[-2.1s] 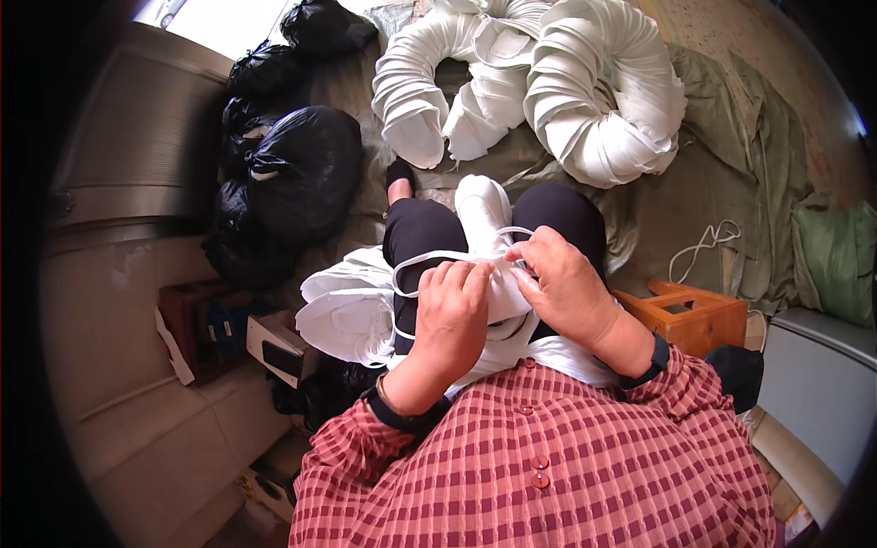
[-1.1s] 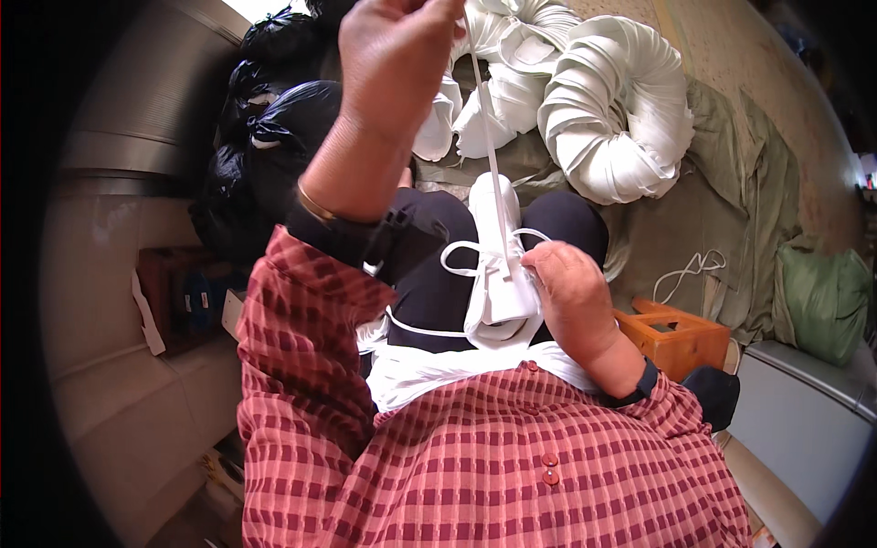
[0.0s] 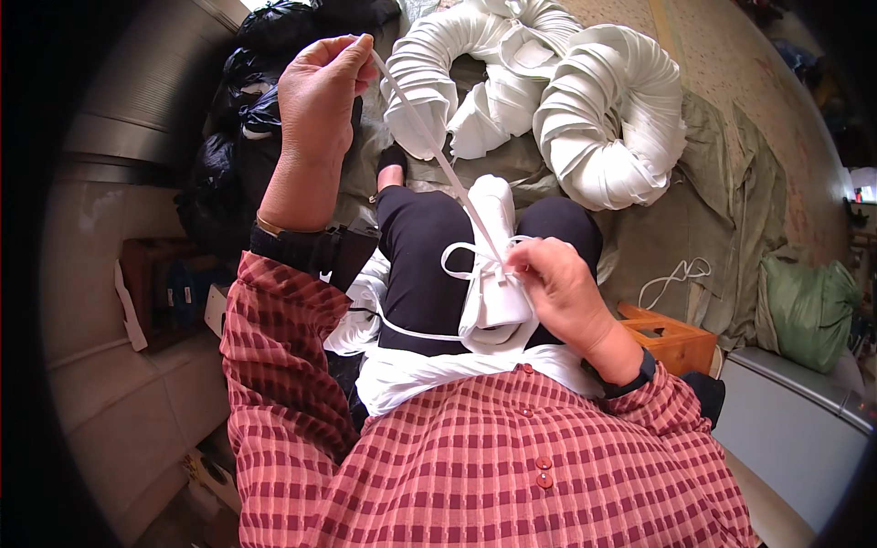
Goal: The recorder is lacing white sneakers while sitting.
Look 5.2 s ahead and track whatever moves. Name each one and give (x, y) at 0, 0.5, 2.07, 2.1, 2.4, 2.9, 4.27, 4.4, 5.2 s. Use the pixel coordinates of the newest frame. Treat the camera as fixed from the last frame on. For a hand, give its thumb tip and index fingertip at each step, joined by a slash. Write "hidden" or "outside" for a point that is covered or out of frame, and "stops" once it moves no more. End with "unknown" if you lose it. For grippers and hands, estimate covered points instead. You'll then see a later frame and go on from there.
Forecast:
white shoelace: (492, 247) (491, 247) (487, 264) (487, 263) (499, 277) (497, 275) (511, 264) (511, 263) (519, 267)
left hand: (368, 38)/(366, 42) (364, 43)/(361, 49) (462, 289)/(463, 285) (460, 290)/(463, 287) (484, 288)/(488, 280) (256, 350)/(260, 355) (471, 303)/(500, 273) (473, 304)/(506, 273) (476, 290)/(484, 272)
right hand: (527, 268)/(519, 259) (528, 268)/(521, 257) (505, 268)/(511, 240) (503, 265)/(509, 235) (513, 241)/(508, 220) (645, 227)/(635, 218) (532, 276)/(531, 264) (525, 271)/(525, 258) (529, 279)/(521, 292)

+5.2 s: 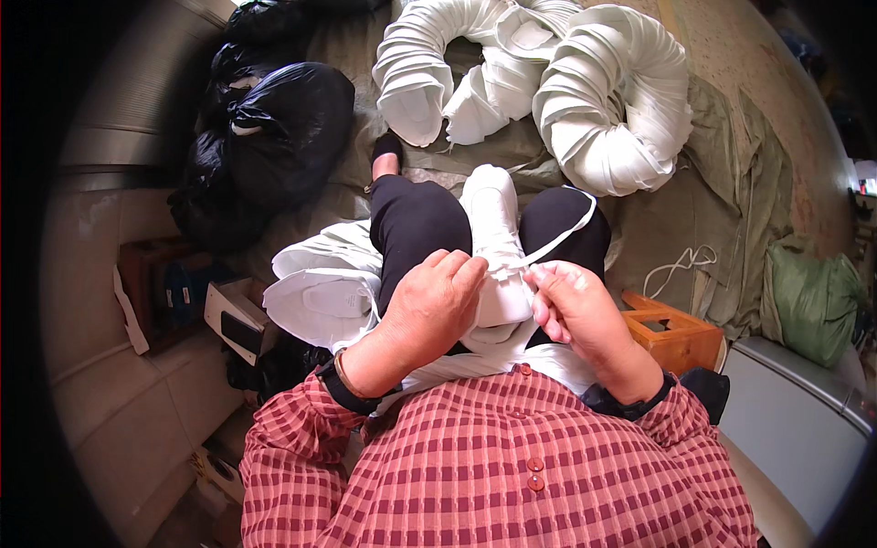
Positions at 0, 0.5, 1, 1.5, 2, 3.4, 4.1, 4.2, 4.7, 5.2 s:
white shoelace: (518, 263) (514, 264) (510, 276) (504, 278) (505, 273) stops
left hand: (473, 287)/(480, 269) (475, 279)/(453, 291) (452, 331)/(462, 307) (411, 308)/(417, 289) (435, 316)/(434, 307) (459, 282)/(463, 277) (466, 286)/(467, 282) (471, 284)/(469, 280) stops
right hand: (529, 276)/(520, 288) (533, 265)/(527, 271) (560, 281)/(535, 300) (645, 243)/(626, 256) (628, 130)/(605, 144) (554, 282)/(548, 275) (555, 281)/(546, 274) (554, 280)/(543, 273) (553, 287)/(544, 276) (554, 281)/(551, 277)

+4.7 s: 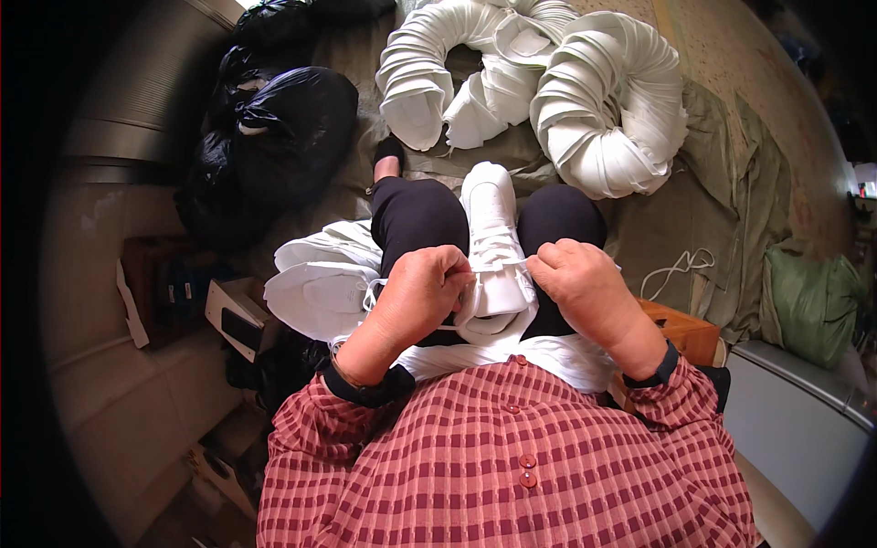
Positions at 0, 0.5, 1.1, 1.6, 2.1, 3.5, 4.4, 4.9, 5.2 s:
white shoelace: (499, 264) (499, 264) (497, 264) (500, 262) (506, 260) (380, 379) (500, 313) (507, 313) (563, 300)
left hand: (468, 277)/(464, 280) (468, 277)/(466, 280) (473, 286)/(462, 270) (458, 293)/(466, 266) (482, 295)/(487, 284) (173, 532)/(235, 524) (473, 276)/(469, 252) (484, 296)/(494, 249) (470, 309)/(471, 289)
right hand: (545, 280)/(536, 269) (546, 274)/(543, 269) (532, 282)/(532, 268) (533, 282)/(532, 259) (523, 321)/(520, 315) (479, 327)/(464, 299) (513, 377)/(506, 368) (489, 386)/(499, 375) (652, 291)/(625, 309)

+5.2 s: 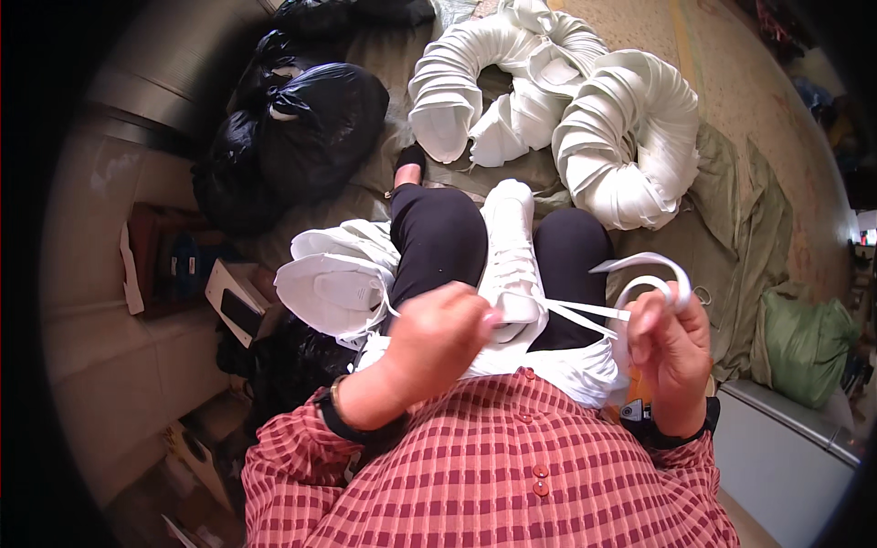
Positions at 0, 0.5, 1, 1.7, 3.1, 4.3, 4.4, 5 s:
white shoelace: (582, 310) (628, 308) (509, 287) (511, 286) (511, 287) (535, 285) (535, 286) (539, 277)
left hand: (488, 314)/(491, 295) (561, 350)/(576, 317) (259, 256)/(269, 268) (469, 305)/(471, 304) (480, 305)/(475, 295) (476, 316)/(485, 300) (480, 313)/(486, 301) (520, 305)/(517, 301)
right hand: (663, 307)/(638, 322) (785, 322)/(773, 334) (712, 256)/(706, 244) (558, 301)/(552, 294) (544, 309)/(545, 289) (544, 356)/(540, 351) (563, 322)/(559, 315) (524, 309)/(536, 277)

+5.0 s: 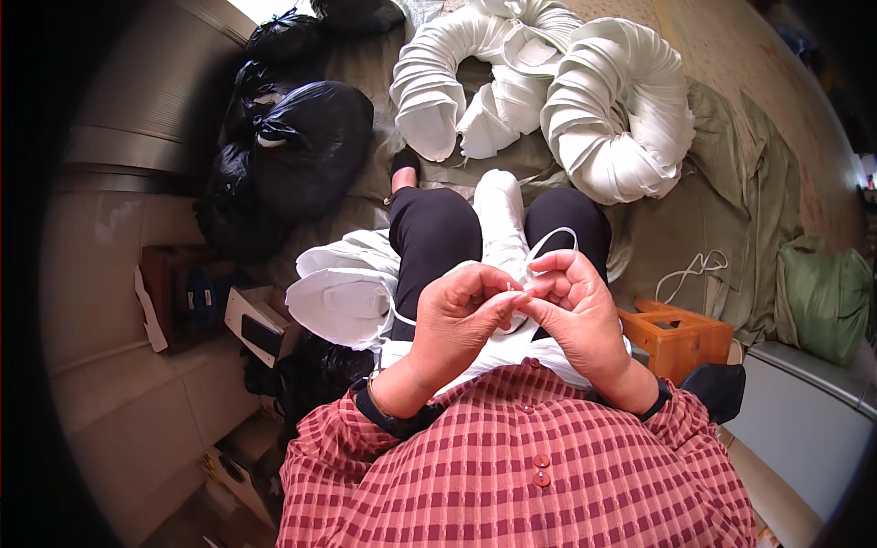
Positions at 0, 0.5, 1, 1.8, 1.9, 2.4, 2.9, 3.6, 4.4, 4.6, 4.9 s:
white shoelace: (532, 264) (533, 260) (489, 348) (516, 255) (539, 289) (505, 291) (510, 290) (513, 288) stops
left hand: (515, 295)/(512, 292) (519, 281)/(534, 273) outside/(401, 546) (391, 231)/(382, 192) (477, 310)/(469, 274) (350, 272)/(368, 292) (444, 307)/(453, 300) (465, 305)/(465, 305) (484, 313)/(477, 311) (486, 312)/(472, 302) (482, 315)/(474, 303)
right hand: (520, 299)/(530, 265) (532, 294)/(546, 253) (518, 301)/(526, 248) (551, 288)/(533, 304) (588, 267)/(559, 292) (695, 239)/(680, 235) (567, 302)/(563, 295) (563, 310)/(551, 296) (541, 312)/(534, 294) (541, 310)/(548, 289) (544, 308)/(544, 288)

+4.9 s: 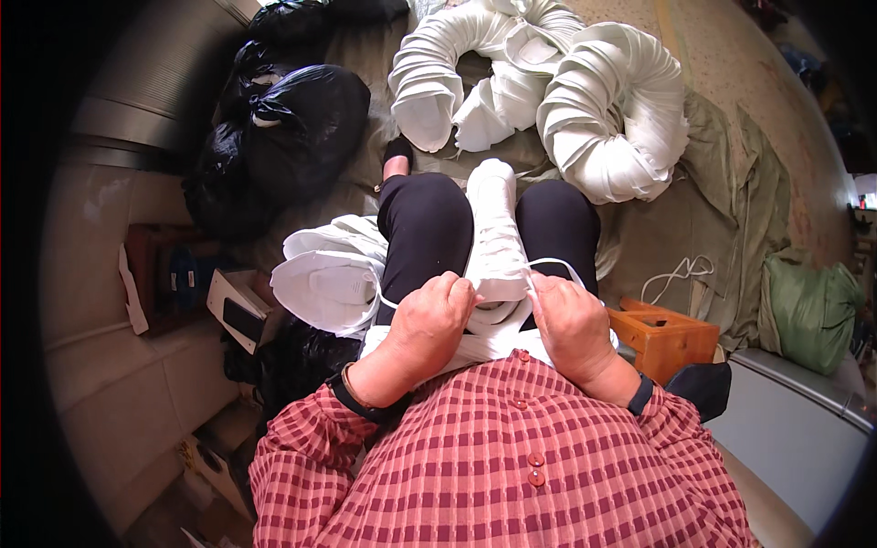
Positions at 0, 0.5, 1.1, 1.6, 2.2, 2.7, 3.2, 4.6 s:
white shoelace: (514, 274) (517, 260) (508, 269) (512, 308) (492, 367) (518, 313) (543, 283) (523, 322)
left hand: (475, 303)/(467, 290) (463, 313)/(466, 299) (470, 296)/(460, 299) (486, 298)/(481, 306) (480, 501)/(469, 482) (468, 297)/(462, 310) (587, 223)/(562, 223) (532, 371)/(520, 356)
right hand: (537, 298)/(539, 278) (498, 328)/(497, 324) (495, 304)/(496, 271) (509, 320)/(520, 256) (518, 303)/(496, 262) (532, 312)/(525, 296) (549, 294)/(552, 287) (576, 359)/(576, 349)

